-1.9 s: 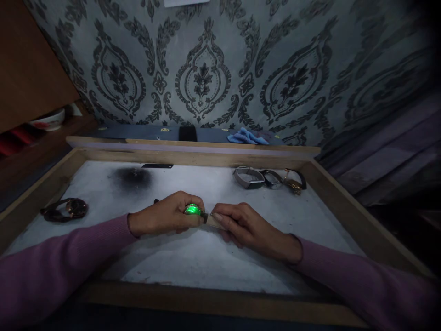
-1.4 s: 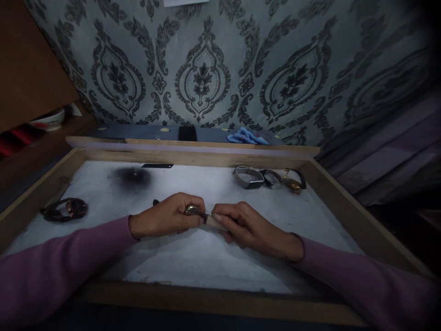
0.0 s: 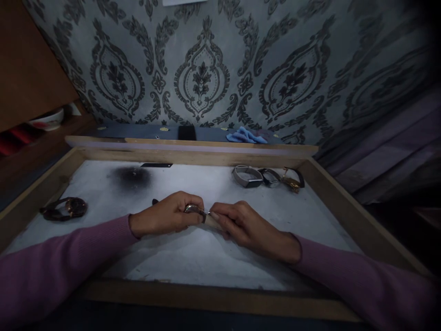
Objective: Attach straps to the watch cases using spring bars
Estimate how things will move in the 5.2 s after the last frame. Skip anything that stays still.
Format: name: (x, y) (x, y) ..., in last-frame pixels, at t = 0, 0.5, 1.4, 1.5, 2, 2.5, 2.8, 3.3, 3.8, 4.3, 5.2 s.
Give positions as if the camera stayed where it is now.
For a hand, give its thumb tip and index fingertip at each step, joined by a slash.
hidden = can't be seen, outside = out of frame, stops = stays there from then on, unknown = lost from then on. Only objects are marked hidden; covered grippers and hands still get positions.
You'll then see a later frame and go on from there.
rose-gold watch with brown leather strap: (193, 209) (193, 210) (191, 207) (192, 207) (191, 208) (191, 213) (191, 212) (191, 211) (193, 209) (188, 200) (196, 185)
thin metal spring bar tool: (208, 213) (209, 216) (209, 211) (209, 210) (212, 209) (211, 207) (212, 206) (212, 203) (216, 202) hidden hidden
left hand: (208, 220)/(199, 224) (207, 222)/(201, 226) (206, 218)/(199, 223) (207, 218)/(198, 222) (207, 219)/(199, 222) (205, 230)/(191, 230) (204, 226)/(193, 226) (204, 224)/(192, 224) (200, 214)/(190, 216) (187, 202)/(186, 206) (190, 182)/(199, 180)
right hand: (211, 216)/(220, 232) (212, 219)/(222, 236) (212, 214)/(217, 229) (212, 212)/(217, 228) (214, 210)/(217, 224) (213, 210)/(214, 222) (214, 207)/(215, 219) (214, 205)/(217, 218) (216, 202)/(219, 214) (222, 194)/(222, 204) (208, 200)/(192, 204)

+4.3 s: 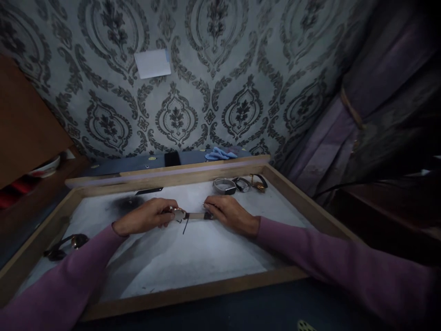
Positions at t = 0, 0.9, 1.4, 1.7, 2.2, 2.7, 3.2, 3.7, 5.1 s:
rose-gold watch with brown leather strap: (179, 215) (181, 200) (182, 200) (183, 201) (187, 200) (185, 196) (181, 206) (181, 215) (176, 220)
left hand: (178, 216)/(179, 220) (177, 199)/(184, 197) (182, 200)/(187, 202) (181, 203)/(187, 198) (179, 203)/(182, 197) (166, 194)/(175, 194) (175, 194)/(174, 207) (178, 198)/(176, 200) (182, 198)/(172, 211)
right hand: (206, 205)/(208, 214) (189, 208)/(181, 216) (191, 213)/(187, 212) (191, 214)/(188, 213) (203, 193)/(199, 191) (200, 192)/(196, 189) (193, 198)/(193, 192) (202, 184)/(195, 190) (191, 209)/(186, 214)

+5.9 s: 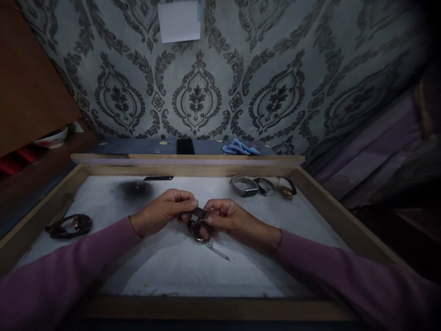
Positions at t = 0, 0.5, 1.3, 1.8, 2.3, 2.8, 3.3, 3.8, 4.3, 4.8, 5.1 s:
rose-gold watch with brown leather strap: (198, 227) (200, 230) (205, 230) (206, 231) (204, 226) (205, 228) (204, 219) (200, 223) (201, 224) (199, 221) (199, 226)
left hand: (204, 201)/(189, 213) (205, 209)/(192, 219) (203, 214)/(203, 213) (204, 216)/(202, 214) (196, 218)/(202, 213) (202, 204)/(196, 210) (201, 207)/(192, 212) (198, 219)/(188, 218) (206, 221)/(189, 220) (204, 209)/(192, 215) (205, 207)/(194, 215)
right hand: (205, 218)/(205, 219) (204, 220)/(204, 221) (205, 214)/(207, 209) (203, 215)/(205, 222) (211, 211)/(213, 214) (204, 217)/(203, 208) (202, 224)/(204, 216) (200, 230)/(203, 220) (200, 231)/(202, 224) (200, 230)/(200, 223) (199, 234)/(192, 224)

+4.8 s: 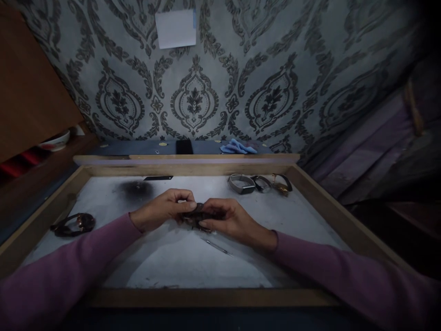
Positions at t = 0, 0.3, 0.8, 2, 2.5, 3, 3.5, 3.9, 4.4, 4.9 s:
left hand: (202, 205)/(191, 212) (203, 203)/(193, 212) (204, 215)/(191, 218) (202, 225)/(192, 216) (203, 212)/(192, 207) (200, 207)/(193, 210) (199, 220)/(196, 213) (195, 188)/(197, 194) (203, 206)/(203, 196) (202, 206)/(200, 210)
right hand: (199, 224)/(199, 219) (198, 229)/(191, 220) (198, 229)/(202, 219) (197, 231)/(198, 219) (200, 223)/(201, 216) (200, 224)/(200, 215) (201, 226)/(201, 222) (204, 203)/(206, 202) (204, 201)/(206, 203) (202, 208)/(205, 208)

